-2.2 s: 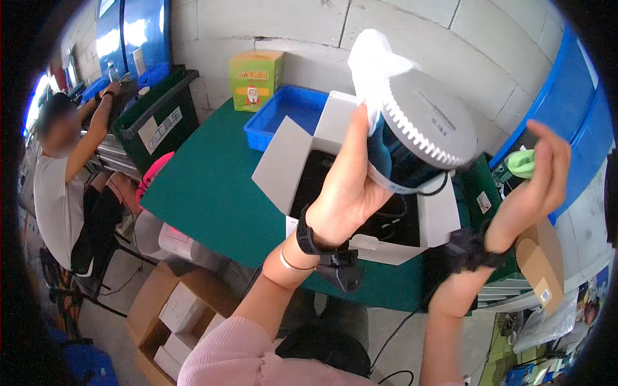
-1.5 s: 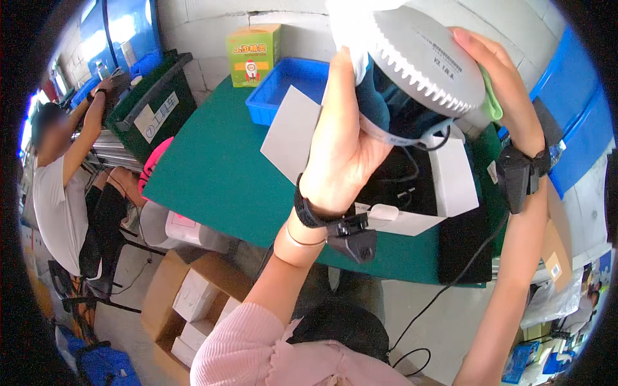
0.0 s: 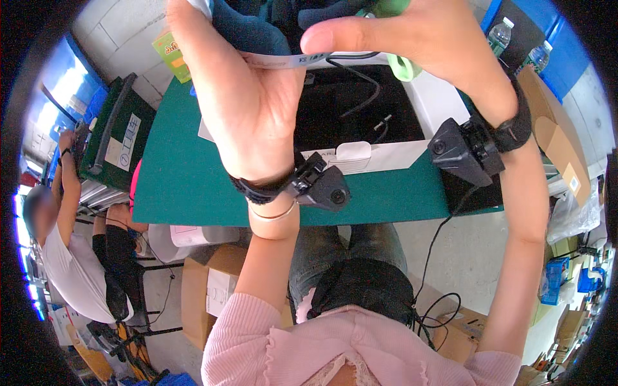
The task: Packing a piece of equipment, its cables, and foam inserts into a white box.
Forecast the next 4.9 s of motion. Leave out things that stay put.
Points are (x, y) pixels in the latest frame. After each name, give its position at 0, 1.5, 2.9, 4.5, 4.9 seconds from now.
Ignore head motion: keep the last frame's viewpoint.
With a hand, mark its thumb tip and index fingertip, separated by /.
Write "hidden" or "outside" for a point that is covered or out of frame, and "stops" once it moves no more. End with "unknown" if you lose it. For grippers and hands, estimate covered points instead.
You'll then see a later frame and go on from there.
round lidar sensor in white bag: (280, 24) (465, 36) (442, 24) outside (376, 52)
light green cloth: (401, 58) (424, 117) (412, 109) outside (498, 69)
coiled black cable: (359, 87) (383, 127) hidden (371, 98) (382, 116)
left hand: (154, 33)/outside (413, 35)/(419, 1) (456, 38)/outside outside outside
right hand: (334, 78)/outside (498, 97)/(438, 50) (435, 108)/(462, 45) outside (502, 68)/(508, 38)

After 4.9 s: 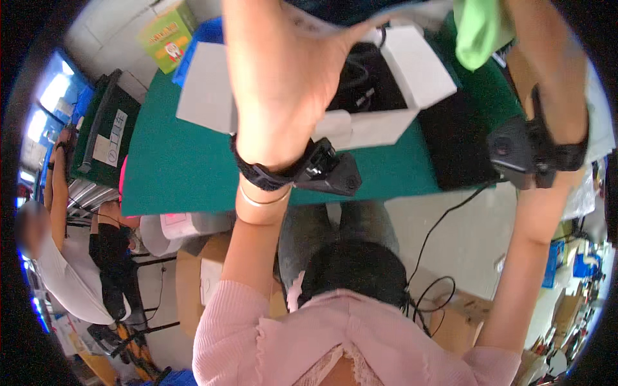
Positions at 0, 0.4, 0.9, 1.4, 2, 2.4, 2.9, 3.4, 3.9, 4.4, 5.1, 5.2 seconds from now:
round lidar sensor in white bag: (343, 12) (261, 67) (196, 135) (284, 186) (314, 175) (365, 126) (435, 119) (452, 116) (440, 122) (435, 114) (337, 92) (338, 93)
light green cloth: (478, 31) (512, 100) (435, 141) (383, 186) (393, 215) (384, 207) (400, 207) (413, 197) (402, 206) (402, 196) (378, 177) (378, 177)
coiled black cable: (355, 77) hidden hidden hidden hidden hidden (322, 95) stops
left hand: outside (217, 113)/(290, 42) (159, 197)/(187, 102) (216, 279)/(160, 146) (317, 214)/(254, 130) (282, 161)/(293, 112) (401, 173)/(361, 82) (387, 155)/(384, 106) (377, 124)/(370, 119) (380, 144)/(353, 98) (256, 151)/(290, 92) (255, 152)/(286, 96)
right hand: (481, 28)/(487, 1) (487, 111)/(492, 80) (427, 120)/(407, 69) (367, 131)/(306, 93) (348, 204)/(354, 120) (359, 197)/(376, 118) (357, 200)/(385, 128) (380, 191)/(422, 112) (377, 194)/(427, 116) (370, 185)/(427, 110) (339, 151)/(387, 62) (340, 154)/(361, 81)

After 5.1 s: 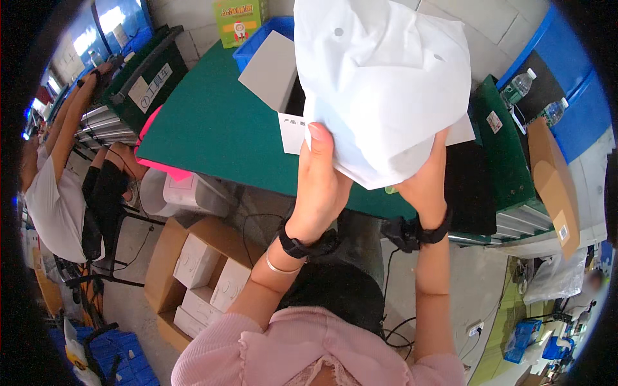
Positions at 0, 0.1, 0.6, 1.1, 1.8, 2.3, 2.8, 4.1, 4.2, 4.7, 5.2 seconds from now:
round lidar sensor in white bag: (380, 106) (379, 109) (392, 119) (416, 129) (398, 133) (411, 126) (424, 120) (349, 81) (348, 85) (344, 89) (336, 97)
light green cloth: (391, 189) (390, 191) hidden hidden hidden hidden hidden (386, 127) (387, 129) (383, 129) (381, 136)
left hand: (306, 124)/(341, 95) (304, 125)/(337, 98) (313, 138)/(355, 118) (379, 171)/(361, 115) (410, 169)/(349, 123) (352, 153)/(326, 109) (406, 149)/(353, 96) (347, 126)/(317, 113) (350, 137)/(316, 120) (346, 139)/(309, 119) (335, 134)/(302, 121)
right hand: (364, 158)/(424, 97) (363, 162)/(399, 106) (372, 169)/(393, 135) (380, 162)/(405, 132) (384, 147)/(407, 123) (364, 154)/(378, 128) (382, 149)/(395, 124) (358, 99)/(359, 67) (355, 102)/(358, 66) (350, 101)/(352, 75) (343, 106)/(346, 87)

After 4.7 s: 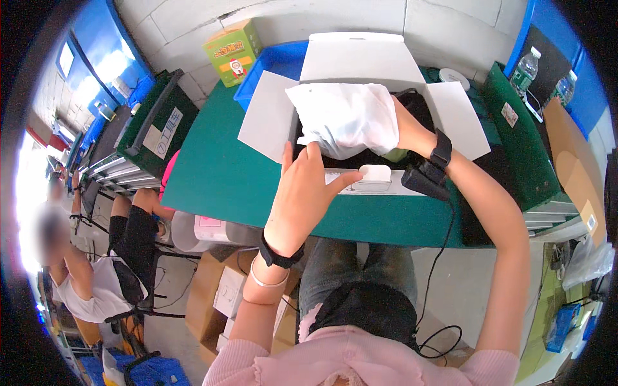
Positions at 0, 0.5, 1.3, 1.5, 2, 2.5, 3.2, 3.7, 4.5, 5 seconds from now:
round lidar sensor in white bag: (348, 119) (343, 127) (350, 125) (350, 127) (346, 124) (346, 126) (344, 134) (346, 137) stops
light green cloth: (395, 154) (394, 160) (443, 121) (453, 137) (442, 159) (443, 165) (442, 157) (440, 163) (456, 157) hidden
coiled black cable: (410, 98) (410, 98) (402, 115) (396, 114) (388, 110) (393, 116) (415, 120) (397, 129) (389, 128) (387, 120)
left hand: (357, 175)/(318, 159) (346, 170)/(311, 162) (355, 140)/(340, 98) (343, 132)/(340, 96) (355, 140)/(322, 93) (348, 151)/(322, 97) (323, 155)/(343, 101) (332, 162)/(351, 108) (347, 165)/(350, 112) (357, 161)/(356, 113)
right hand: (356, 131)/(353, 102) (350, 136)/(350, 114) (394, 75)/(391, 59) (402, 104)/(413, 99) (392, 122)/(417, 137) (402, 125)/(407, 124) (427, 93)/(417, 103) (411, 106)/(413, 116) (410, 145)/(408, 140) (413, 156)/(413, 142)

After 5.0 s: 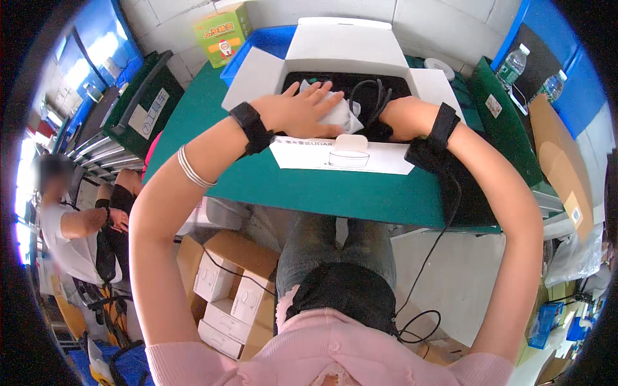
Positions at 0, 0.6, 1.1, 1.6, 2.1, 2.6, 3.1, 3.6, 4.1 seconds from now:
light green cloth: hidden hidden hidden (475, 84) (453, 46) (422, 133) (474, 137) (449, 164) (431, 151)
coiled black cable: (369, 100) (367, 105) (376, 111) (376, 108) (380, 103) (376, 103) (377, 107) (378, 98) (372, 88)
white cardboard box with foam lining: (345, 108) (348, 124) (354, 124) (354, 124) (354, 124) (354, 124) (354, 124) (354, 118) (350, 113)
left hand: (337, 137)/(338, 92) (355, 56)/(350, 35) (371, 112)/(364, 86) (374, 96)/(357, 88) (385, 60)/(379, 84) (373, 97)/(375, 101) (370, 96)/(377, 101) (369, 88)/(376, 92) (365, 82)/(375, 80)
right hand: (394, 137)/(394, 124) (398, 138)/(397, 130) (423, 99)/(414, 95) (449, 41)/(444, 37) outside (397, 71)/(408, 59) (436, 91)/(445, 88) (429, 125)/(428, 107) (382, 83)/(403, 94)

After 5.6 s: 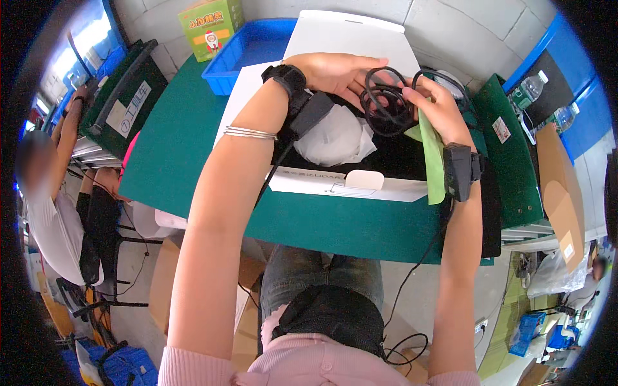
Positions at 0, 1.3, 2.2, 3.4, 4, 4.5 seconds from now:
light green cloth: (432, 154) (436, 122) (418, 117) (399, 100) (436, 108) (439, 118)
coiled black cable: (388, 102) (383, 110) (379, 113) (380, 116) (383, 113) (385, 112)
left hand: (384, 68)/(395, 85) (369, 88)/(385, 93) (374, 89)/(384, 97) (381, 59)/(386, 95) (380, 105)/(389, 83) (377, 107)/(386, 81)
right hand: (403, 93)/(400, 89) (433, 103)/(432, 81) (421, 97)/(428, 93) (424, 114)/(422, 96) (459, 103)/(451, 82) (417, 82)/(417, 98)

